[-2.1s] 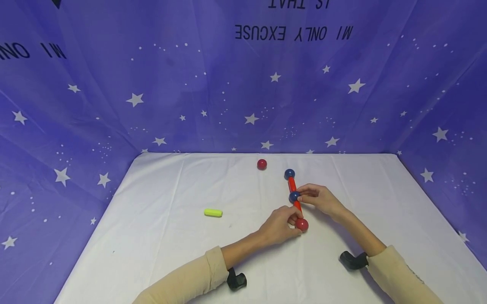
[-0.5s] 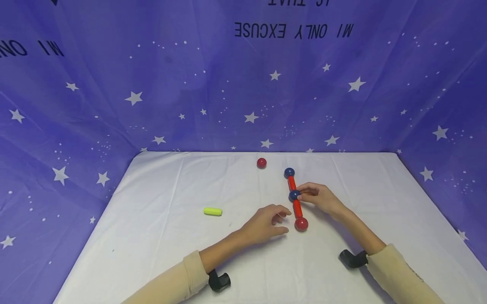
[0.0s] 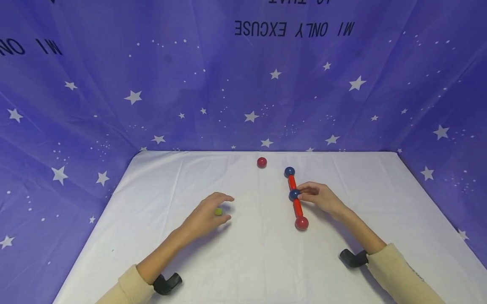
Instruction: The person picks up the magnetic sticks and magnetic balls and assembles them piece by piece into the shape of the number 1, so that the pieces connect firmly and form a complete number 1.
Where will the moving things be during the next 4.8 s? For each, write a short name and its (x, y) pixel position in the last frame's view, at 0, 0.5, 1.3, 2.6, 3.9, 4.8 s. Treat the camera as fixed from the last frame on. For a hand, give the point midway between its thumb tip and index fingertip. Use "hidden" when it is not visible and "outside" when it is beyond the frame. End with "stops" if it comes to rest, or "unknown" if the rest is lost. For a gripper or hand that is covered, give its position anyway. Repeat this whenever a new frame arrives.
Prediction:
yellow magnetic stick: (217, 212) (213, 211) (234, 214) (302, 241) (304, 238) (304, 238)
left hand: (231, 210) (213, 213) (235, 217) (302, 243) (305, 240) (302, 239)

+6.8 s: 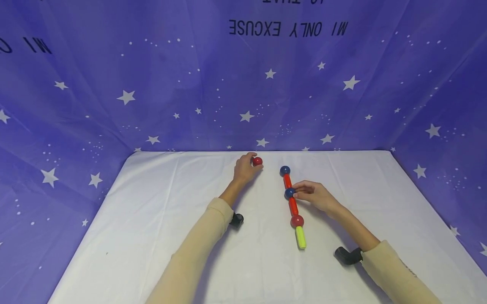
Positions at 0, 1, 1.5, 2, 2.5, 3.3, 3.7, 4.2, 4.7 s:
red magnetic ball: (257, 161) (259, 166) (264, 182) (275, 202) (280, 217) (287, 234) (289, 236) (289, 237) (289, 241)
left hand: (258, 160) (260, 167) (266, 183) (277, 203) (282, 218) (291, 236) (292, 239) (292, 241) (292, 243)

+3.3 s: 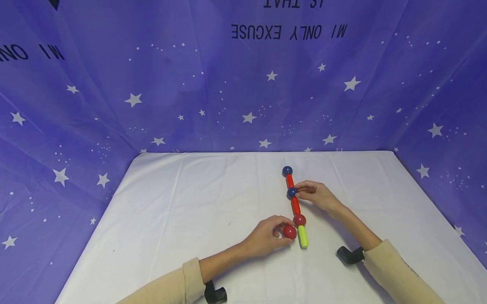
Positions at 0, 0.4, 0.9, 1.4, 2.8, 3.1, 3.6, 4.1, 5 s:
red magnetic ball: (289, 232) (291, 235) (291, 236) (291, 239) (294, 243) (294, 245) (296, 248) (302, 252) (305, 254)
left hand: (293, 235) (294, 238) (294, 239) (294, 242) (296, 247) (298, 248) (300, 252) (305, 256) (307, 258)
right hand: (294, 192) (294, 193) (295, 193) (301, 194) (304, 236) stops

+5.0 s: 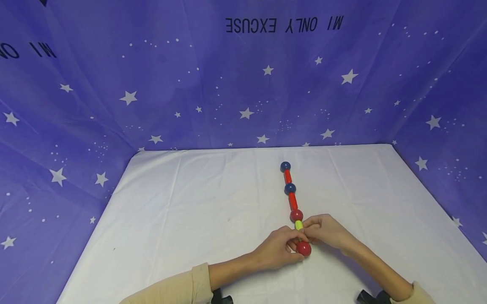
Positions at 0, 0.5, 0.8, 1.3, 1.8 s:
yellow magnetic stick: (299, 226) (298, 225) (297, 225) (293, 226) (287, 226)
red magnetic ball: (304, 249) (304, 249) (303, 249) (298, 249) (291, 249)
red magnetic ball: (296, 215) (296, 215) (294, 216) (291, 216) (284, 217)
chain of blue balls and red sticks: (290, 188) (290, 188) (289, 189) (285, 190) (280, 189)
left hand: (305, 252) (305, 252) (304, 252) (299, 253) (294, 253)
right hand: (300, 233) (298, 230) (297, 230) (293, 230) (288, 230)

